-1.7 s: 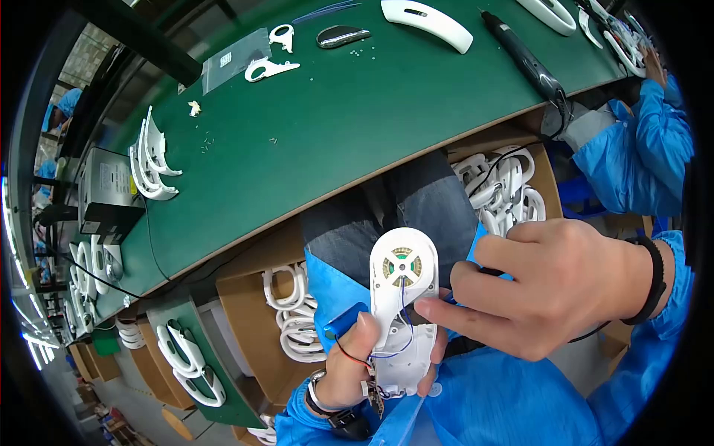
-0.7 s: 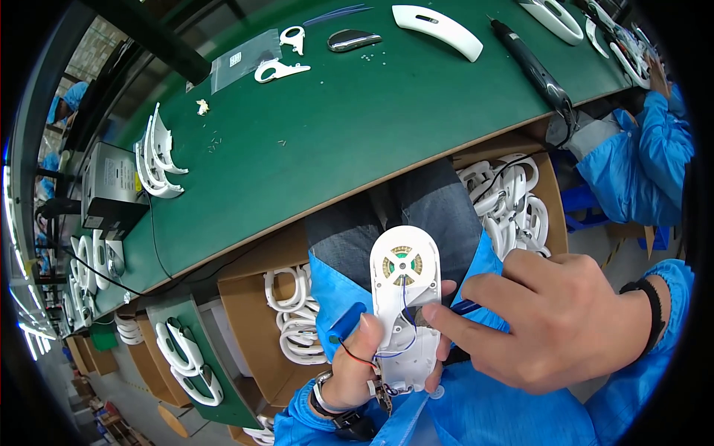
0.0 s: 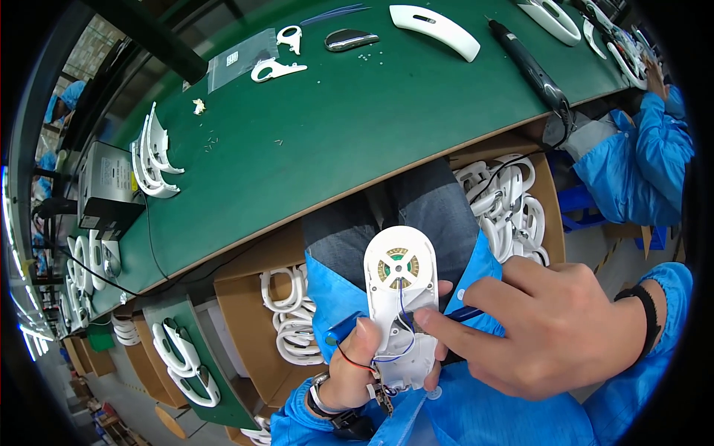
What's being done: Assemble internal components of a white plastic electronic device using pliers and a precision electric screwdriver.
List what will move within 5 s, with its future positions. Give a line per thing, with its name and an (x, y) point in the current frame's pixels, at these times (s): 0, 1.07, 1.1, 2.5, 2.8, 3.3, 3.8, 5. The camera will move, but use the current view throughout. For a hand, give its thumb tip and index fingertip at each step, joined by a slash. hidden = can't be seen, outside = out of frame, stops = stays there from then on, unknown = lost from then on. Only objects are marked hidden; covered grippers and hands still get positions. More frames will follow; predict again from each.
white curved neck fan housing with wiring: (402, 312) (395, 308) (394, 308) (391, 304) (361, 306) (366, 299) (355, 300) (357, 300)
dark blue-handled pliers: (448, 317) (447, 315) (447, 315) (443, 313) (424, 331) (423, 322) (433, 318) (413, 319)
left hand: (353, 315)/(426, 279) (339, 318)/(419, 276) (340, 318)/(418, 276) (347, 328)/(409, 280) (340, 345)/(375, 265) (334, 336)/(370, 258) (308, 335)/(368, 269) (318, 325)/(356, 265)
right hand: (488, 341)/(436, 319) (483, 342)/(424, 316) (483, 342)/(424, 316) (483, 340)/(429, 316) (462, 360)/(428, 307) (449, 350)/(436, 307) (448, 343)/(443, 312) (438, 335)/(431, 316)

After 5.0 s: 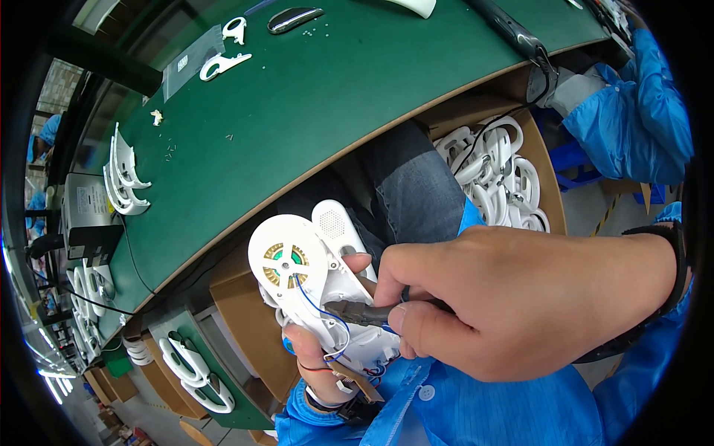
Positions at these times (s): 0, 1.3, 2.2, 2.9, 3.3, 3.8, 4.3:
white curved neck fan housing with wiring: (321, 297) (377, 300) (362, 300) (375, 303) (373, 302) (375, 306) (334, 306)
dark blue-handled pliers: (382, 316) (421, 320) (407, 304) (425, 309) (423, 308) (424, 312) (441, 304)
left hand: (272, 330)/(322, 256) (330, 328)/(391, 265) (311, 319)/(364, 258) (326, 317)/(388, 266) (322, 315)/(381, 264) (328, 321)/(389, 268) (280, 329)/(355, 248)
right hand: (411, 333)/(405, 309) (454, 350)/(437, 302) (451, 338)/(398, 311) (452, 336)/(419, 307) (456, 335)/(419, 308) (456, 338)/(417, 313) (478, 314)/(436, 285)

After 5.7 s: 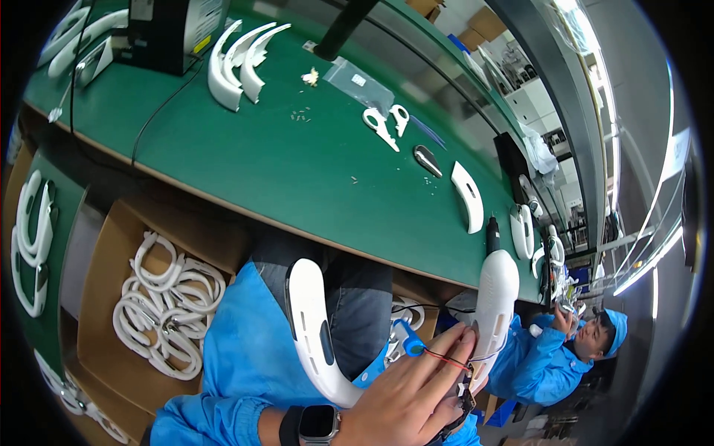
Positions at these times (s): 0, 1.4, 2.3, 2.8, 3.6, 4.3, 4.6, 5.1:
white curved neck fan housing with wiring: (482, 340) (347, 392) (352, 360) (382, 348) (388, 351) (375, 340) (368, 334) (367, 333)
dark blue-handled pliers: hidden (387, 369) (425, 306) (425, 338) (419, 344) (429, 356) (414, 367) (411, 367)
left hand: (454, 396)/(475, 334) (213, 386)/(222, 384) (335, 336)/(361, 362) (373, 339)/(389, 359) (377, 349)/(396, 362) (376, 366)/(384, 359) (374, 377)/(365, 340) (373, 380)/(366, 343)
right hand: (507, 429)/(492, 421) (385, 392)/(358, 365) (425, 329)/(422, 298) (435, 355)/(439, 323) (435, 358)/(434, 334) (440, 372)/(442, 356) (428, 381)/(423, 376) (423, 381)/(417, 374)

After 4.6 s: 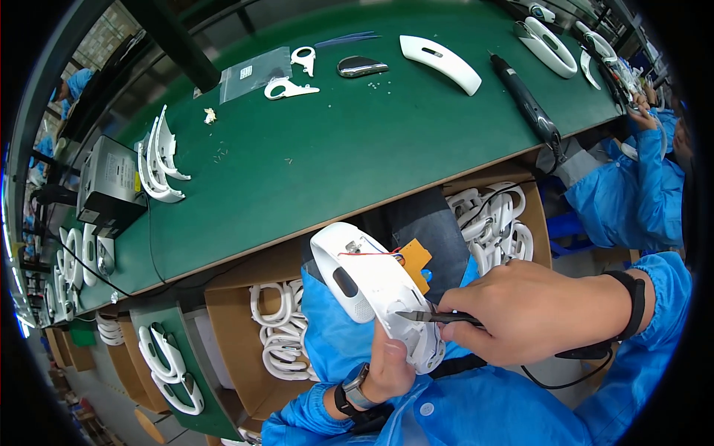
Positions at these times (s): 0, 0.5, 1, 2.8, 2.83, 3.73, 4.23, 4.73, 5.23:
white curved neck fan housing with wiring: (388, 293) (387, 292) (394, 291) (401, 288) (401, 288) (400, 292) (408, 296) stops
left hand: (391, 345)/(403, 292) (392, 348)/(408, 294) (395, 349)/(412, 296) (408, 343)/(419, 292) (408, 343)/(419, 292) (387, 334)/(416, 299) (394, 323)/(412, 292) (395, 315)/(423, 296) (396, 313)/(426, 299)
right hand: (459, 334)/(466, 320) (448, 337)/(457, 320) (455, 336)/(463, 323) (466, 329)/(482, 319) (466, 329)/(481, 319) (458, 331)/(459, 314) (468, 322)/(461, 297) (463, 325)/(464, 311) (457, 327)/(464, 313)

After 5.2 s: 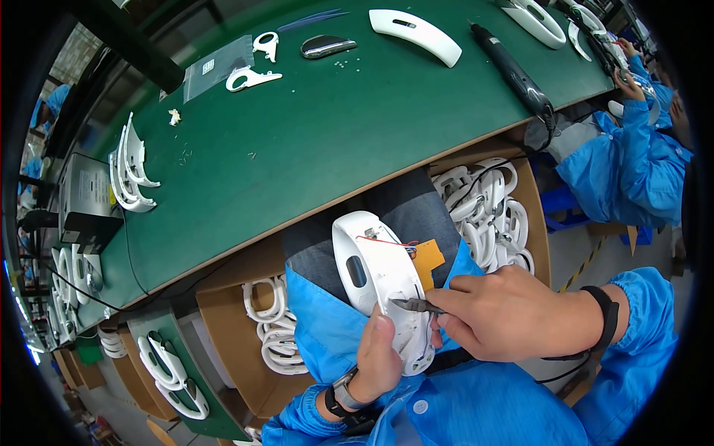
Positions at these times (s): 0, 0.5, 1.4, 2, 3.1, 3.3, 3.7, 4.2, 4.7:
white curved neck fan housing with wiring: (395, 289) (390, 289) (378, 296) (387, 331) (379, 332) (378, 332) (375, 332) (375, 326) (377, 333)
dark blue-handled pliers: (428, 307) (425, 310) (464, 292) (441, 325) (424, 324) (421, 331) (421, 322) (421, 331) (446, 325)
left hand: (379, 313)/(413, 292) (378, 324)/(408, 292) (362, 327)/(407, 280) (455, 364)/(416, 293) (457, 365)/(412, 295) (452, 362)/(404, 290) (451, 362)/(411, 293) (443, 356)/(398, 288) (445, 334)/(413, 295)
right hand: (447, 325)/(454, 309) (444, 329)/(452, 311) (475, 312)/(461, 291) (489, 328)/(466, 304) (469, 332)/(458, 307) (469, 338)/(455, 314) (468, 333)/(456, 306) (465, 340)/(453, 315) (466, 348)/(462, 322)

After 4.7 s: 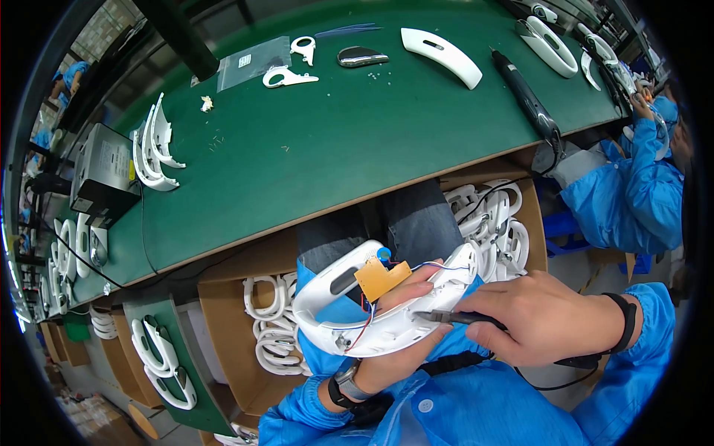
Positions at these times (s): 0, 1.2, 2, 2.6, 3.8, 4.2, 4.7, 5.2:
white curved neck fan housing with wiring: (390, 324) (388, 328) (394, 325) (389, 321) (384, 325) (380, 331) (389, 311) (378, 315)
dark blue-handled pliers: (456, 318) (451, 315) (449, 321) (449, 318) (440, 312) (443, 317) (510, 231) (561, 98)
left hand: (452, 331)/(428, 288) (450, 327)/(426, 285) (448, 354)/(426, 286) (438, 350)/(416, 284) (439, 360)/(414, 285) (445, 357)/(419, 288) (434, 343)/(411, 279) (366, 336)/(358, 296)
right hand: (475, 339)/(470, 316) (466, 333)/(464, 313) (457, 341)/(465, 313) (464, 335)/(456, 305) (454, 334)/(421, 311) (455, 338)/(422, 316) (500, 253)/(490, 202) (560, 102)/(561, 90)

